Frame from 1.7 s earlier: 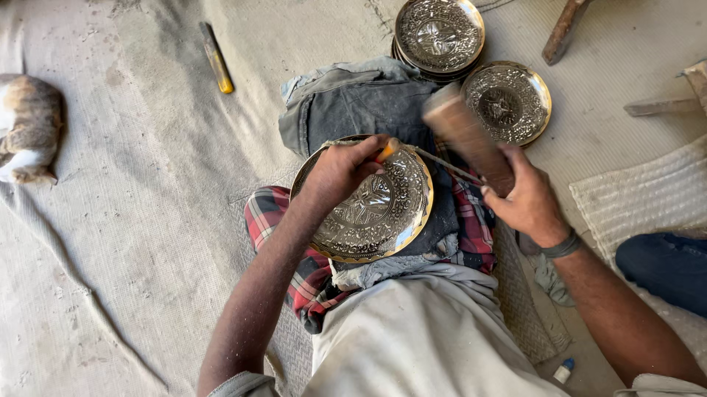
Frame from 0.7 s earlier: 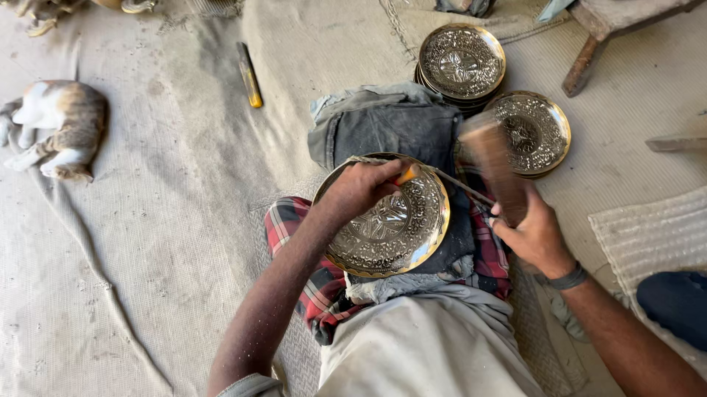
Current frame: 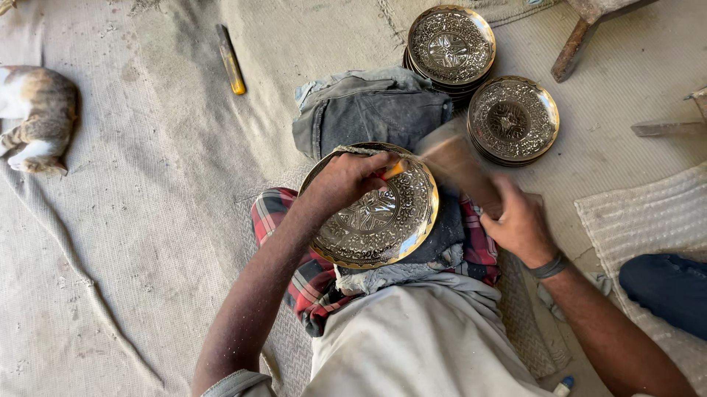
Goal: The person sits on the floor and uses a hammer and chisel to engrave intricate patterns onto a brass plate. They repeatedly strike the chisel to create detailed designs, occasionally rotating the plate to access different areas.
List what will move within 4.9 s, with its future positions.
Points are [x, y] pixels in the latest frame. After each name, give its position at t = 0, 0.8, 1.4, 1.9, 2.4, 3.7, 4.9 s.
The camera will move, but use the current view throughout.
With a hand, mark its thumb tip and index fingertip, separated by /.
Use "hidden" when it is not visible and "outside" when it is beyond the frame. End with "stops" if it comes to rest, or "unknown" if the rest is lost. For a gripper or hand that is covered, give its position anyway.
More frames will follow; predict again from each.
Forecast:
long wooden mallet stick: [468, 176] [476, 172] [482, 168] [457, 158] [415, 207] [469, 114] [445, 144]
chisel with orange and red handle: [390, 172] [384, 176] [380, 180] [266, 160] [296, 120] [365, 174] [362, 172]
left hand: [388, 189]/[397, 157] [383, 192]/[390, 160] [380, 198]/[386, 165] [287, 168]/[263, 151] [309, 124]/[284, 110] [373, 187]/[363, 159] [370, 184]/[360, 155]
right hand: [482, 210]/[491, 175] [481, 206]/[485, 177] [479, 206]/[490, 171] [449, 206]/[466, 162] [424, 227]/[434, 198] [463, 146]/[463, 108] [475, 168]/[459, 120]

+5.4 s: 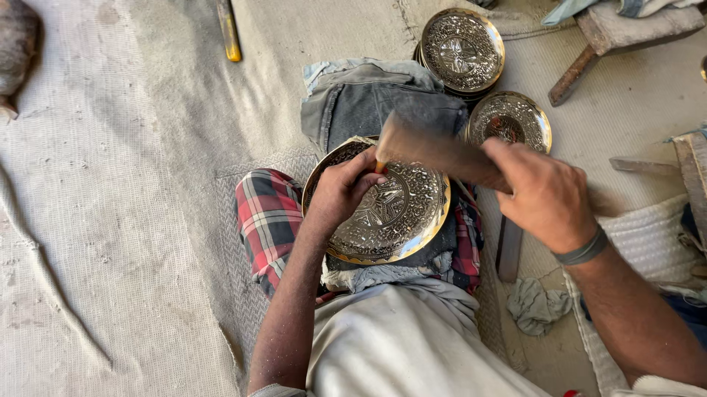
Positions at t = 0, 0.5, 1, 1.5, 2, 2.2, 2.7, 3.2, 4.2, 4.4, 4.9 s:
long wooden mallet stick: [475, 165] [473, 147] [481, 171] [524, 123] [552, 106] [473, 135] [471, 152] [484, 149] [480, 134] [484, 139] [496, 129]
right hand: [497, 184]/[490, 137] [488, 186]/[496, 135] [493, 195]/[490, 143] [485, 170]/[495, 142] [486, 164]/[499, 138] [489, 173]/[495, 125] [490, 178]/[485, 127] [498, 188]/[509, 133] [487, 165]/[501, 117] [485, 170]/[495, 124] [492, 163]/[510, 115]

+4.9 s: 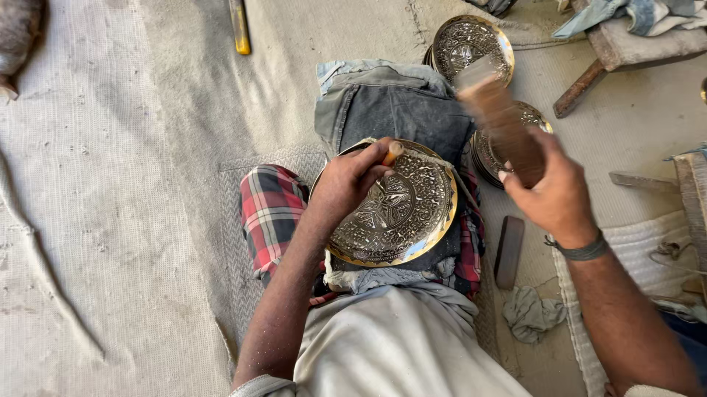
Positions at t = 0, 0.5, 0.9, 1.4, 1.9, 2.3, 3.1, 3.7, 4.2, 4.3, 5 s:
long wooden mallet stick: [508, 138] [484, 162] [553, 122] [521, 138] [521, 132] [478, 155] [479, 158] [497, 137] [483, 160] [519, 131] [490, 148]
chisel with orange and red handle: [388, 159] [386, 162] [388, 158] [386, 157] [387, 156] [383, 157] [382, 158] [383, 157] [384, 158] [384, 156] [357, 159]
left hand: [392, 174]/[391, 143] [393, 174]/[389, 143] [391, 173]/[390, 141] [389, 174]/[388, 143] [389, 172]/[387, 140] [389, 172]/[386, 140] [387, 170]/[386, 140] [386, 170]/[387, 138] [386, 169]/[388, 139] [385, 172]/[386, 140] [366, 172]/[352, 145]
right hand: [502, 171]/[523, 124] [502, 182]/[498, 140] [500, 169]/[518, 144] [504, 168]/[524, 130] [503, 160]/[523, 123] [500, 192]/[504, 141] [497, 187]/[498, 137] [499, 175]/[505, 136] [504, 181]/[503, 141] [499, 170]/[517, 136] [494, 186]/[509, 135]

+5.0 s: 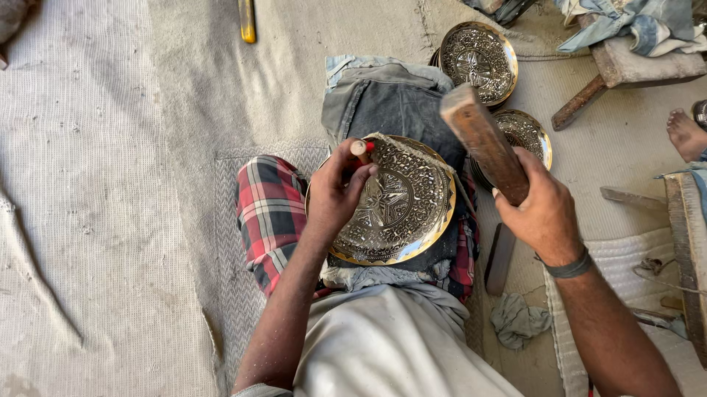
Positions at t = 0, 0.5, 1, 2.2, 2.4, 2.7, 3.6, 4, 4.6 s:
long wooden mallet stick: [494, 154] [507, 138] [459, 125] [489, 140] [501, 145] [460, 128] [513, 154] [513, 114] [509, 103]
chisel with orange and red handle: [363, 156] [359, 164] [352, 156] [355, 168] [357, 173] [357, 162] [361, 182] [354, 153] [362, 155]
left hand: [371, 169]/[359, 141] [368, 169]/[356, 143] [365, 168]/[353, 145] [368, 174]/[354, 161] [370, 174]/[357, 161] [372, 175]/[358, 159] [376, 183]/[364, 162] [368, 168]/[351, 144] [373, 167]/[360, 141]
right hand: [494, 191]/[514, 142] [500, 144]/[470, 109] [478, 147]/[457, 100] [480, 151]/[453, 111] [486, 152]/[455, 108] [479, 155]/[460, 102] [507, 136]/[467, 113] [500, 169]/[524, 115] [490, 148]/[507, 89]

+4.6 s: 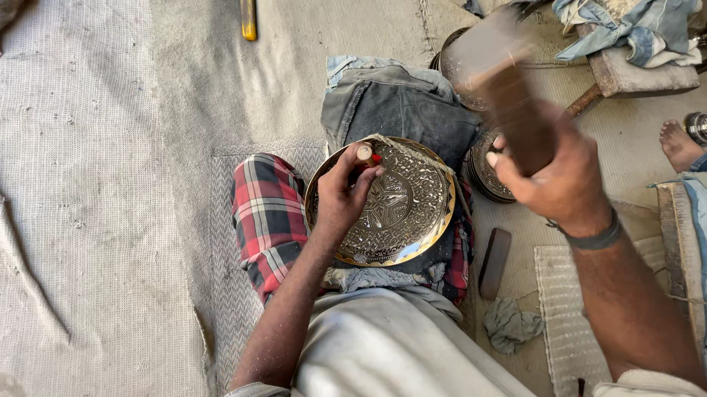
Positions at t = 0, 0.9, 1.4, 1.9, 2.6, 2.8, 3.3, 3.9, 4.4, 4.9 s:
long wooden mallet stick: [517, 112] [475, 168] [486, 191] [479, 171] [497, 176] [498, 183] [543, 147] [507, 161] [521, 162] [542, 156]
chisel with orange and red handle: [368, 158] [393, 158] [406, 165] [380, 155] [391, 160] [396, 161] stops
left hand: [379, 170]/[367, 144] [392, 174]/[398, 144] [396, 172]/[414, 150] [387, 170]/[377, 135] [395, 175]/[398, 140] [395, 177]/[401, 143] [397, 179]/[402, 144] [398, 177]/[401, 143] [398, 177]/[401, 141] [397, 181]/[400, 148]
right hand: [496, 155]/[516, 99] [489, 210]/[508, 167] [491, 219]/[504, 183] [480, 207]/[500, 162] [508, 192]/[503, 144] [510, 203]/[510, 158] [513, 187]/[535, 155] [503, 197]/[519, 155] [504, 197]/[522, 156] [503, 194]/[526, 165]

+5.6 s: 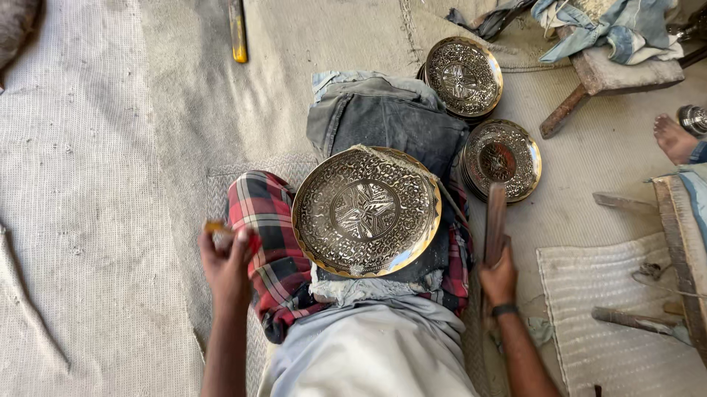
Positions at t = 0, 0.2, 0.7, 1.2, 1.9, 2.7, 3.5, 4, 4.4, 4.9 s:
long wooden mallet stick: [494, 237] [474, 274] hidden hidden [514, 259] [513, 228] [488, 210] [504, 193] [503, 231] [505, 191]
chisel with orange and red handle: [232, 234] [231, 266] [258, 254] [282, 246] [379, 198] [376, 198] [382, 197] stops
left hand: [241, 239]/[218, 232] [235, 262]/[220, 252] [269, 258]/[251, 239] [294, 258]/[276, 236] [391, 212]/[377, 188] [387, 208]/[379, 187] [388, 214]/[381, 189] [388, 215]/[383, 191] stops
right hand: [480, 258]/[502, 240] [462, 287]/[468, 270] [453, 300]/[467, 275] [450, 301]/[464, 284] [486, 276]/[508, 267] [522, 227]/[498, 189] [499, 232]/[507, 189] [496, 235]/[513, 191] [509, 234]/[498, 197] [492, 233]/[512, 194]

